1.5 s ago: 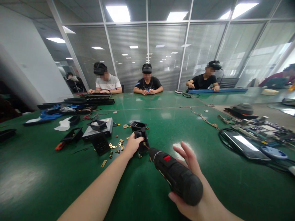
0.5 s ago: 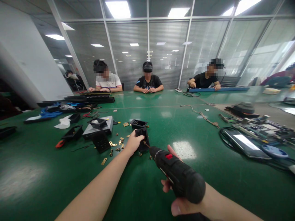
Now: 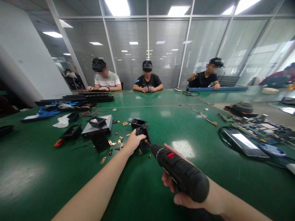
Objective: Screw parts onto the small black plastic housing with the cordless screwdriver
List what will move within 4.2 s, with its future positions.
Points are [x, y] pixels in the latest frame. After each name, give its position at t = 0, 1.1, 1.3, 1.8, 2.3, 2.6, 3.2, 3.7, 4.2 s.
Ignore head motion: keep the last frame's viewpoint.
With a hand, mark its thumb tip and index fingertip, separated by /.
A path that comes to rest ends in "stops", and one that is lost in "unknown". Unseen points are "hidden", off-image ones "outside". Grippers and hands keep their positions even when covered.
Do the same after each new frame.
right hand: [174, 207]/[167, 146] [175, 213]/[166, 147] [174, 210]/[166, 148] [174, 209]/[167, 147] [173, 209]/[166, 147] [173, 207]/[166, 147] [172, 209]/[165, 148] stops

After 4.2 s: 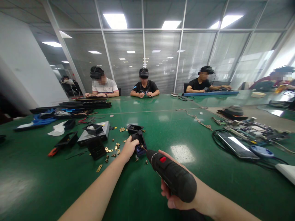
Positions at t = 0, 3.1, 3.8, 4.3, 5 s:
right hand: [167, 216]/[161, 153] [169, 216]/[159, 156] outside/[167, 196] outside/[168, 197] [168, 220]/[167, 199]

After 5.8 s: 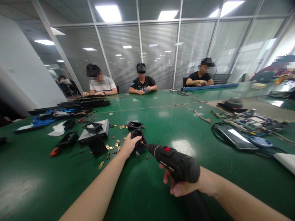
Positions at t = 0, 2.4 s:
right hand: [175, 206]/[160, 169] [166, 200]/[161, 149]

